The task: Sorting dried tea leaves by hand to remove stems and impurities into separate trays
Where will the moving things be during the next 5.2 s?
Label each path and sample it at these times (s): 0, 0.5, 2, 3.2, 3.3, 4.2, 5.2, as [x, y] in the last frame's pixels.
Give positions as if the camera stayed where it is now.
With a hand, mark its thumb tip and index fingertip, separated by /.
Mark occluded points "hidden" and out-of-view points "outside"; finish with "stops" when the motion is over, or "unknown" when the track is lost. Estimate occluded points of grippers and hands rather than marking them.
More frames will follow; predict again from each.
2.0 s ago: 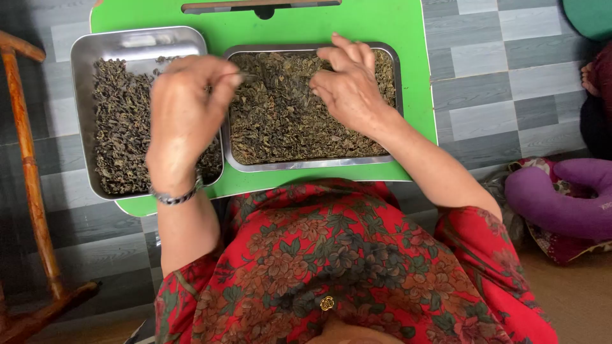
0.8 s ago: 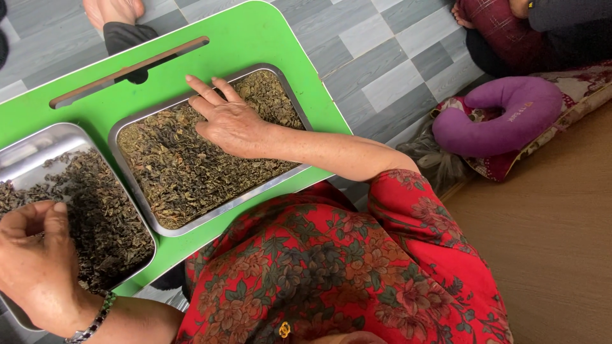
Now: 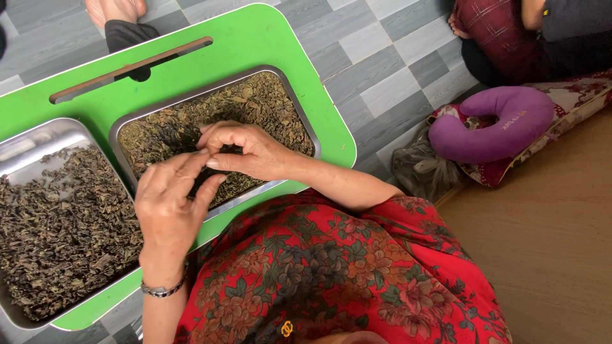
left hand: [220, 174]/[206, 150] [225, 169]/[218, 159] [226, 170]/[224, 172] [227, 173]/[224, 176] [227, 173]/[224, 176] [212, 174]/[204, 177] [62, 226]/[41, 216]
right hand: [213, 167]/[212, 161] [226, 166]/[228, 167] [228, 169]/[229, 167] [231, 171]/[230, 169] [230, 172]/[229, 170] [235, 211]/[237, 184] [247, 208]/[246, 197]

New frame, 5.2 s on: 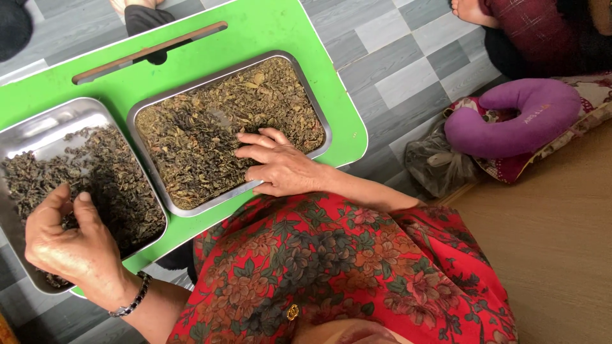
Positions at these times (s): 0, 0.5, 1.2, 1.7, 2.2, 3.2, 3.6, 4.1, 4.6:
left hand: [82, 201]/[63, 190] outside outside/[13, 263] outside/[23, 250] [18, 209]/outside [242, 170]/[243, 165] [242, 169]/[243, 164] [232, 153]/[222, 136] [235, 148]/[225, 134]
right hand: [257, 193]/[257, 182] [341, 65]/[347, 47] [348, 80]/[332, 87] [347, 80]/[343, 88] [314, 76]/[314, 69] [235, 142]/[233, 133] [235, 137]/[238, 131] [239, 143]/[240, 141] [243, 140]/[241, 143]

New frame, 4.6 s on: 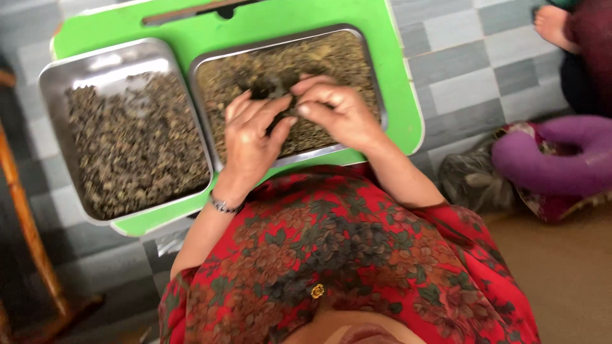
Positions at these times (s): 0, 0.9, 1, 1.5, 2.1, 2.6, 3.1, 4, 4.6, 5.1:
left hand: [293, 116]/[288, 99] [256, 113]/[259, 108] [238, 113]/[238, 110] [144, 135]/[136, 134] [213, 103]/[216, 102] [261, 74]/[254, 76] [259, 72]/[259, 80] [271, 75]/[272, 78] [274, 73]/[285, 69] [213, 111]/[217, 97]
right hand: [302, 110]/[300, 112] [296, 91]/[298, 91] [295, 88]/[293, 84] [265, 94]/[268, 91] [286, 79]/[290, 80] [311, 95]/[311, 92] [311, 94]/[316, 92] [317, 90]/[316, 89] [316, 95]/[321, 92] [271, 90]/[275, 96]

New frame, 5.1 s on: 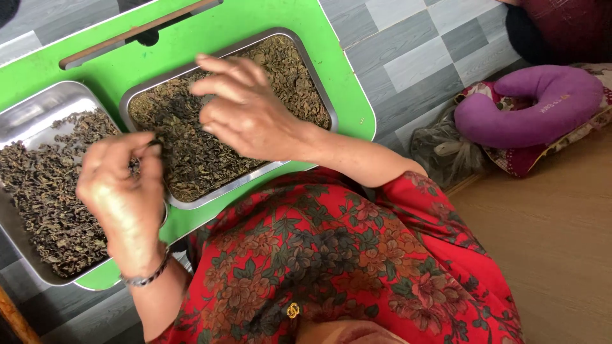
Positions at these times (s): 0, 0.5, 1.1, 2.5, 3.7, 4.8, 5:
left hand: [148, 150]/[147, 136] [63, 198]/[58, 189] [63, 177]/[56, 168] [191, 128]/[186, 109] [202, 105]/[195, 118] [178, 124]/[187, 122] [166, 121]/[173, 112]
right hand: [204, 117]/[210, 123] [121, 177]/[125, 172] [204, 102]/[209, 116] [239, 108]/[241, 108] [247, 108]/[244, 105] [248, 104]/[238, 106] [262, 109]/[248, 121]

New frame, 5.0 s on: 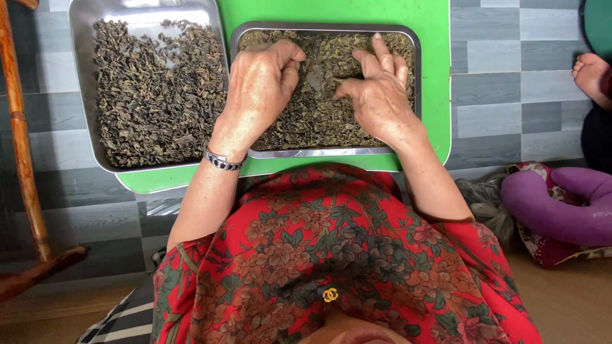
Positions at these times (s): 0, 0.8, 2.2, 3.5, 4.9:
left hand: [285, 66]/[298, 60] [285, 67]/[295, 59] [233, 70]/[246, 61] [311, 60]/[308, 63] [269, 54]/[280, 45]
right hand: [361, 95]/[342, 101] [330, 77]/[325, 85] [333, 64]/[340, 77] [362, 78]/[363, 78] [342, 82]/[343, 89]

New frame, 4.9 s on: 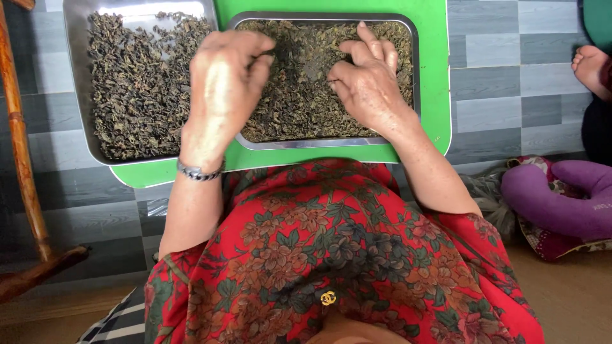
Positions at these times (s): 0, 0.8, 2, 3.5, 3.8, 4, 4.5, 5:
left hand: [260, 54]/[271, 44] [179, 77]/[174, 61] [321, 89]/[324, 93] [313, 107]/[316, 110] [238, 104]/[237, 100] [167, 91]/[159, 83] [168, 90]/[167, 92] [182, 87]/[173, 66]
right hand: [337, 80]/[338, 86] [360, 71]/[356, 63] [375, 68]/[375, 65] [214, 63]/[211, 63] [307, 55]/[305, 50] [345, 74]/[347, 70] [330, 86]/[332, 84] [339, 69]/[341, 74]

